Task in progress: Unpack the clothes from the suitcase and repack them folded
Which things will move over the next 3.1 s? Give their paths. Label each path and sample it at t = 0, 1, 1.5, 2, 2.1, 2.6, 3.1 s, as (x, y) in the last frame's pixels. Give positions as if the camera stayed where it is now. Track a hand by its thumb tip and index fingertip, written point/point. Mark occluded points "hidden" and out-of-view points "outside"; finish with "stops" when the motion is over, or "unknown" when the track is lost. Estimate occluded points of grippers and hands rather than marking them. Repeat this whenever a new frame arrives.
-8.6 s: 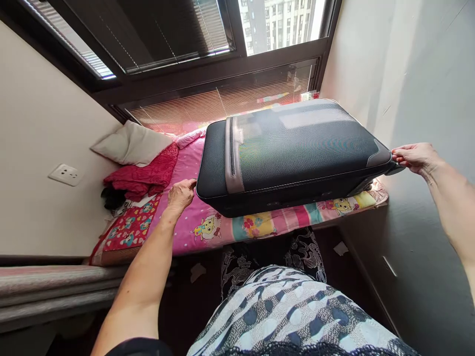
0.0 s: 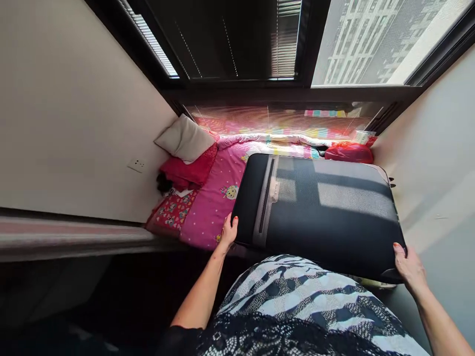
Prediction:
black suitcase lid with pink lining: (318, 213) (341, 198) (338, 153) (329, 114) (329, 113) (326, 125) (327, 121)
left hand: (234, 219)/(235, 213) (222, 181)/(231, 176) (217, 133)/(229, 131) (265, 215)/(259, 200) (269, 218)/(265, 203) stops
right hand: (389, 250)/(387, 243) outside (398, 155)/(395, 143) (379, 69)/(383, 63) (371, 66)/(377, 60) (339, 78)/(350, 81) (344, 114)/(351, 104)

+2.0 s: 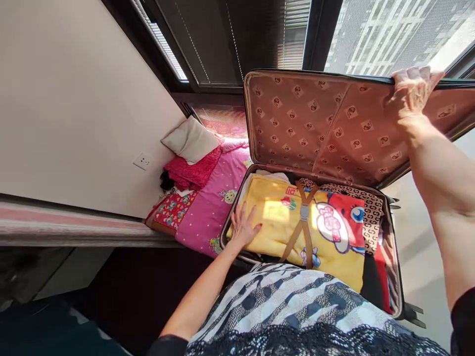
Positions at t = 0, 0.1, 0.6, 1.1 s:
black suitcase lid with pink lining: (332, 127) (333, 125) (330, 136) (331, 133)
left hand: (259, 224)/(254, 208) (263, 228)/(261, 212) stops
right hand: (387, 85)/(393, 78) (380, 80)/(388, 74) (347, 90)/(359, 93) (349, 128)/(358, 117)

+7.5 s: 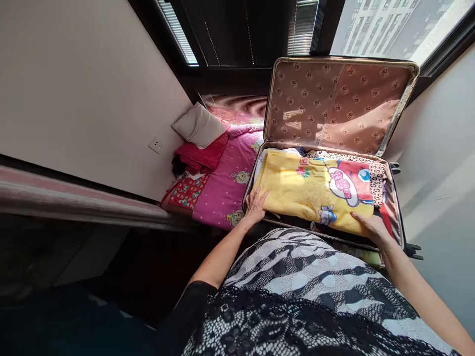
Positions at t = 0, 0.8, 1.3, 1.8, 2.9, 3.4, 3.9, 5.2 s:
yellow cartoon blanket: (313, 190) (317, 193) (319, 194) (295, 179) (189, 171) (151, 168) (172, 181) (187, 181)
beige patterned garment: (375, 176) (375, 176) (375, 176) (375, 176) (375, 176) (375, 176) (375, 176) (343, 175)
left hand: (262, 211)/(268, 194) (265, 195)/(265, 199) (269, 193)/(264, 192) (281, 189)/(283, 187) unknown
right hand: (352, 211)/(356, 213) (362, 204)/(352, 203) (362, 204)/(356, 200) (281, 204)/(281, 179) (297, 173)/(304, 166) (323, 191)/(330, 185) (311, 198)/(321, 194) (359, 179)/(369, 179)

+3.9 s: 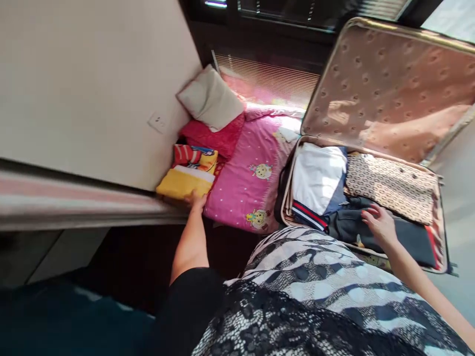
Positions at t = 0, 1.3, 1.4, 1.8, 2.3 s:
yellow cartoon blanket: (189, 174) (210, 176) stops
left hand: (208, 194)/(203, 191) (330, 197)/(327, 185) (331, 193)/(326, 183) (318, 168)/(319, 148) (330, 169)/(331, 172)
right hand: (362, 211)/(367, 205) (403, 190)/(412, 191) (404, 190)/(422, 186) (395, 192)/(402, 183) (397, 207)/(397, 201)

